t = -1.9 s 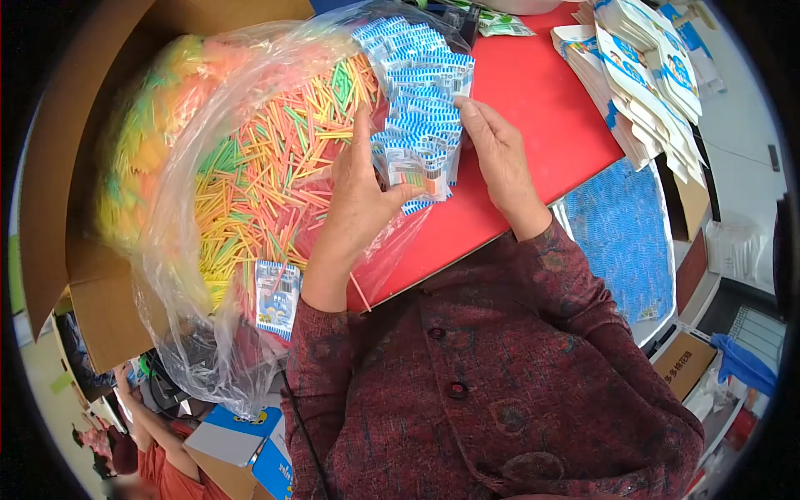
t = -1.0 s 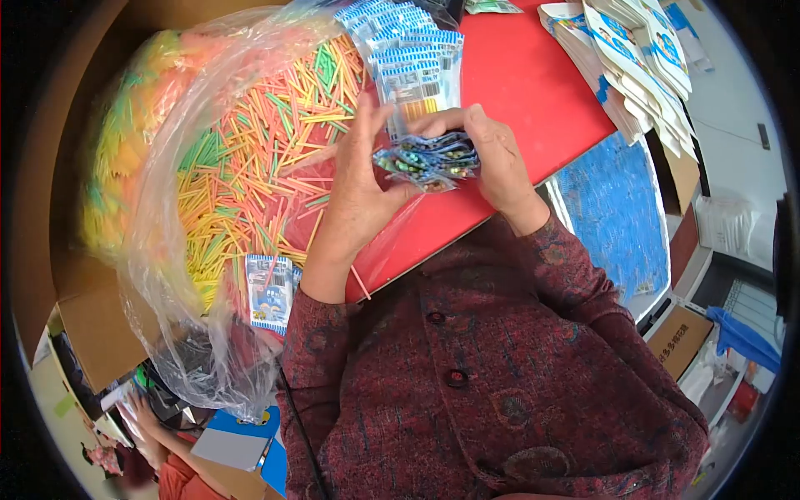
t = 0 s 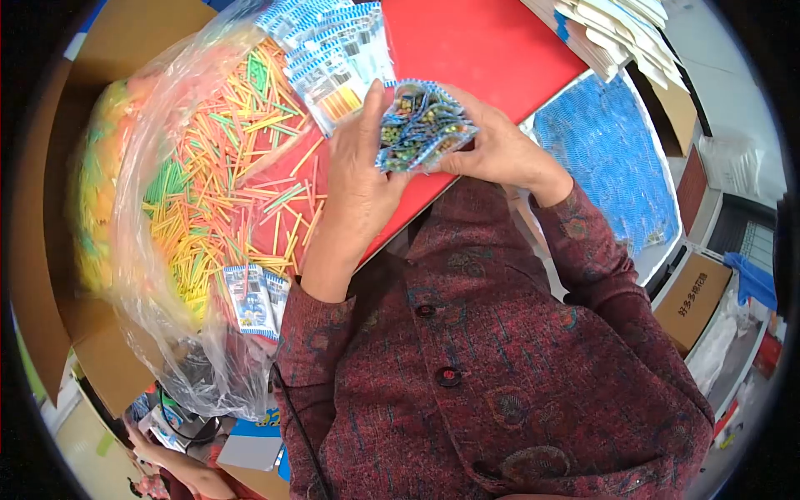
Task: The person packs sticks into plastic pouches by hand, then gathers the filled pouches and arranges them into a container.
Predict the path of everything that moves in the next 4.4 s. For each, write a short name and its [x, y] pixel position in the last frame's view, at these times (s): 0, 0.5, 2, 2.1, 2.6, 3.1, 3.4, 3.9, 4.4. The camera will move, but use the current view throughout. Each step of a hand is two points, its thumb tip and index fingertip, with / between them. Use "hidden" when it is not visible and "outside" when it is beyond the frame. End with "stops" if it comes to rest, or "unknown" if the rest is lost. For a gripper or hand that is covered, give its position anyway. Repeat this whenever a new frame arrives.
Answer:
stack of filled blue-and-white pouches: [422, 127] [445, 121] [657, 246] [657, 242] [656, 233] [654, 237] hidden hidden hidden
left hand: [420, 166]/[380, 82] [423, 166]/[406, 99] unknown
right hand: [434, 166]/[421, 94] [451, 161]/[449, 89] [650, 249]/[660, 256] [649, 246]/[658, 252] [644, 235]/[654, 236] [647, 238]/[661, 243] [673, 223]/[685, 220] [394, 26]/outside [369, 35]/[361, 22]

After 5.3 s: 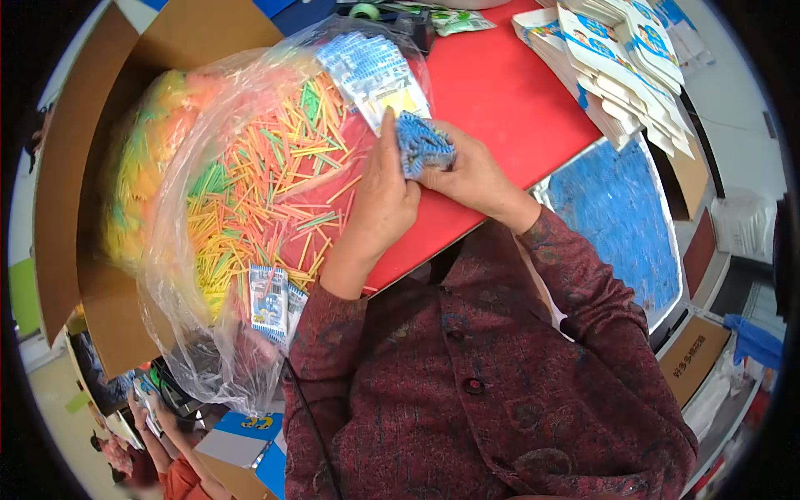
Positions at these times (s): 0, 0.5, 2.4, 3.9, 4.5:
stack of filled blue-and-white pouches: [422, 145] [526, 192] [624, 306] hidden hidden
left hand: [415, 174]/[384, 108] [489, 210]/[497, 182] unknown
right hand: [414, 168]/[412, 124] [528, 229]/[530, 192] [612, 305]/[617, 301] [642, 298]/[641, 297] [420, 100]/[421, 67]

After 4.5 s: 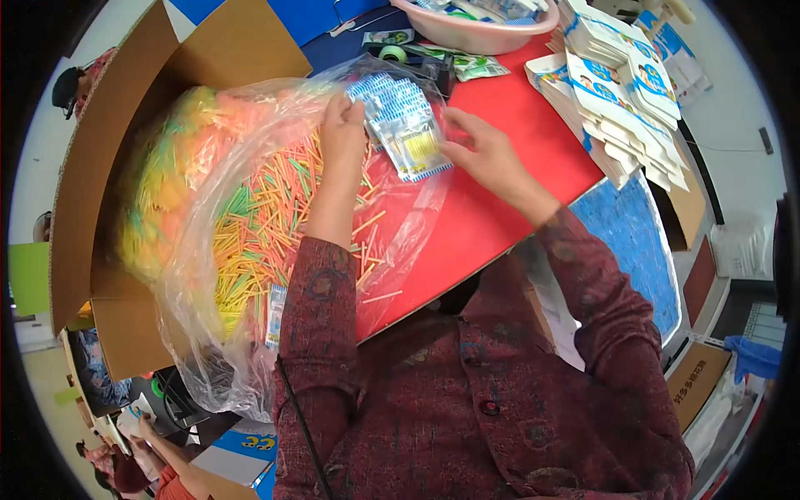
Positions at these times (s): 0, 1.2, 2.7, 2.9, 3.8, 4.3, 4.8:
stack of filled blue-and-white pouches: [402, 125] [415, 137] [557, 297] [614, 332] [609, 356] [603, 348] [605, 344]
left hand: [360, 101]/[350, 94] [368, 88]/[393, 89] [551, 317]/[563, 282] [552, 291]/[562, 250] [539, 276]/[549, 251] unknown
right hand: [444, 144]/[446, 112] [415, 149]/[425, 88] [569, 320]/[574, 285] [616, 341]/[623, 324] [605, 359]/[614, 352] [597, 351]/[603, 343] [602, 357]/[607, 347]

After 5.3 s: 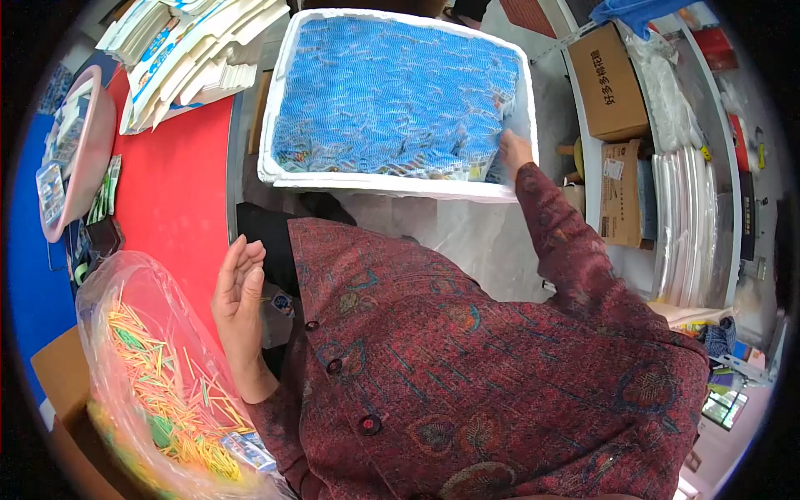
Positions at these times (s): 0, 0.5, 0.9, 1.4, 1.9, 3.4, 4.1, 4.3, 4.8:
left hand: [254, 270]/[240, 238] [253, 272]/[240, 240] [245, 285]/[231, 254] outside outside unknown
right hand: [499, 131]/[493, 134] [492, 119]/[485, 124] [485, 112]/[478, 110] [344, 78]/[335, 55] [111, 461]/[107, 466] unknown

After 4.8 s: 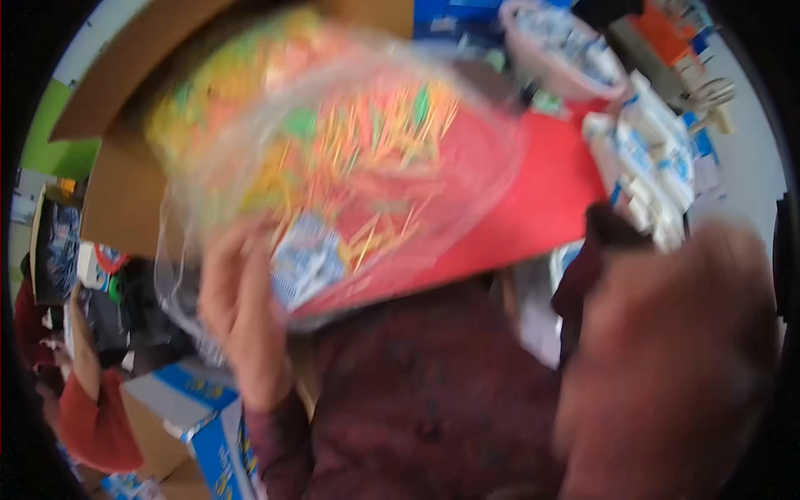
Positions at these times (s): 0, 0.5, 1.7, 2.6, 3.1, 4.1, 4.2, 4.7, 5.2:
pile of colorful sticks: [350, 150] [343, 155] [330, 156] [323, 157] [327, 165] [327, 165] [327, 165] [327, 165] [336, 162]
left hand: [263, 250]/[261, 224] [322, 235]/[323, 225] [310, 257]/[296, 235] [332, 278]/[295, 236] [331, 274]/[292, 237] unknown
right hand: [568, 268]/[514, 248] [451, 111]/[436, 102] [366, 236]/[353, 229] [345, 236]/[332, 234] [357, 269]/[348, 263] [441, 243]/[432, 233] [420, 246]/[409, 236] [413, 255]/[407, 244] [414, 229]/[398, 217]

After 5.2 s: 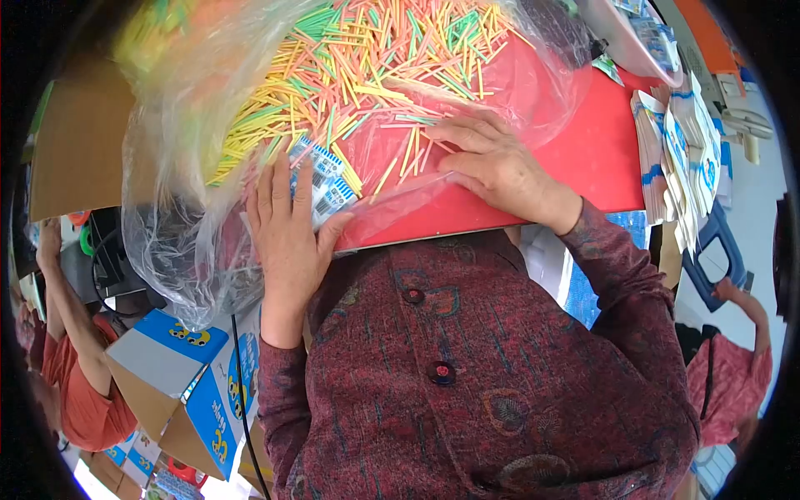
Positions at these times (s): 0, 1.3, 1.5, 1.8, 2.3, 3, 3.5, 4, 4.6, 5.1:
small stack of empty pouches: [316, 184] [310, 191] [308, 188] [308, 191] [313, 193] [325, 201] [330, 204] [331, 200] [332, 170] [334, 174]
pile of colorful sticks: [360, 72] [349, 76] [348, 76] [350, 62] [347, 82] [353, 63] [352, 57] [342, 62] [347, 59] [354, 65]
left hand: [349, 213]/[305, 160] [326, 220]/[293, 175] [332, 216]/[295, 171] [326, 218]/[294, 174] [331, 227]/[306, 181] [342, 231]/[325, 191] [347, 233]/[328, 192] [347, 233]/[329, 188] [346, 196]/[322, 156] [321, 170]/[309, 158]
right hand: [457, 170]/[442, 154] [368, 191]/[354, 186] [370, 190]/[358, 186] [355, 155]/[339, 147] [336, 67]/[319, 61] [332, 138]/[302, 138] [309, 132]/[278, 128] [360, 110]/[344, 103] [358, 56]/[356, 47] [358, 150]/[358, 143]

